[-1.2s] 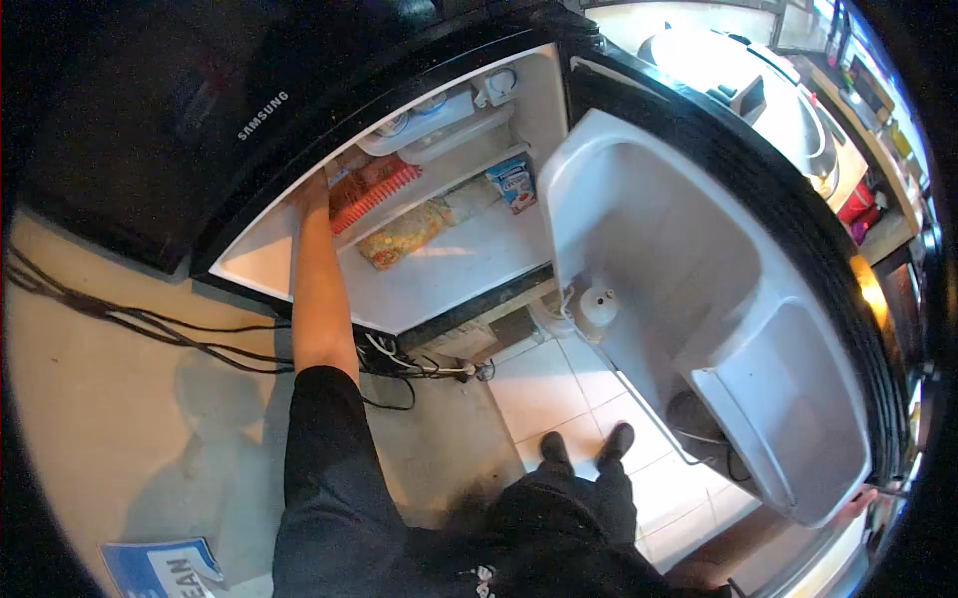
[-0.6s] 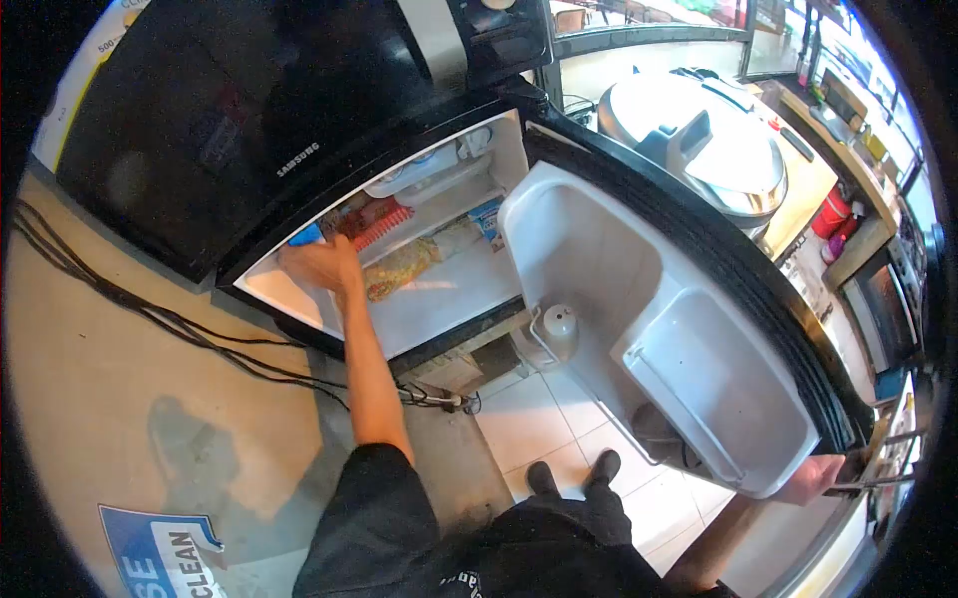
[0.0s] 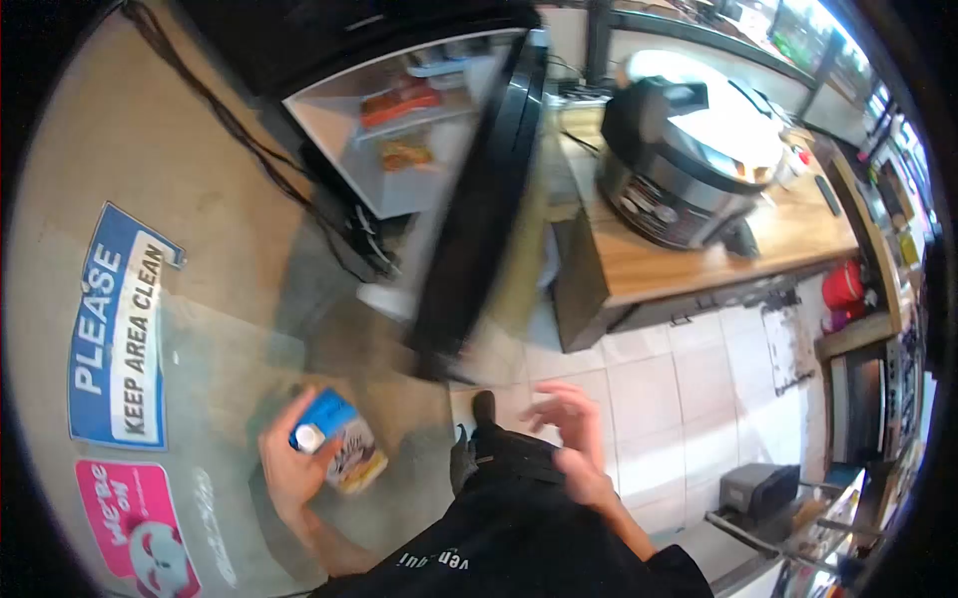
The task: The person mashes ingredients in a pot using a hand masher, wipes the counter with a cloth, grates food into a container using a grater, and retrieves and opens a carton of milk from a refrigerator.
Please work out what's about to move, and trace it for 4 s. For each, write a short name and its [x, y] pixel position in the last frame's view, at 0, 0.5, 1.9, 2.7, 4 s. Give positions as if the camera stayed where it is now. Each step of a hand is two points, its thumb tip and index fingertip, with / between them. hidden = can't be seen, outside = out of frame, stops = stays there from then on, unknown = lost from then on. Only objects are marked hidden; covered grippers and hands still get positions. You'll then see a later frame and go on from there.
blue and white milk carton: [340, 441] [779, 426] [911, 394] hidden hidden
black mini refrigerator door: [476, 209] [840, 295] hidden hidden hidden
small white carton cap: [307, 438] [805, 442] hidden hidden hidden
left hand: [338, 439]/[311, 396] [805, 455]/[821, 421] unknown
right hand: [578, 444]/[571, 391] [775, 431]/[752, 408] [904, 414]/[906, 398] unknown

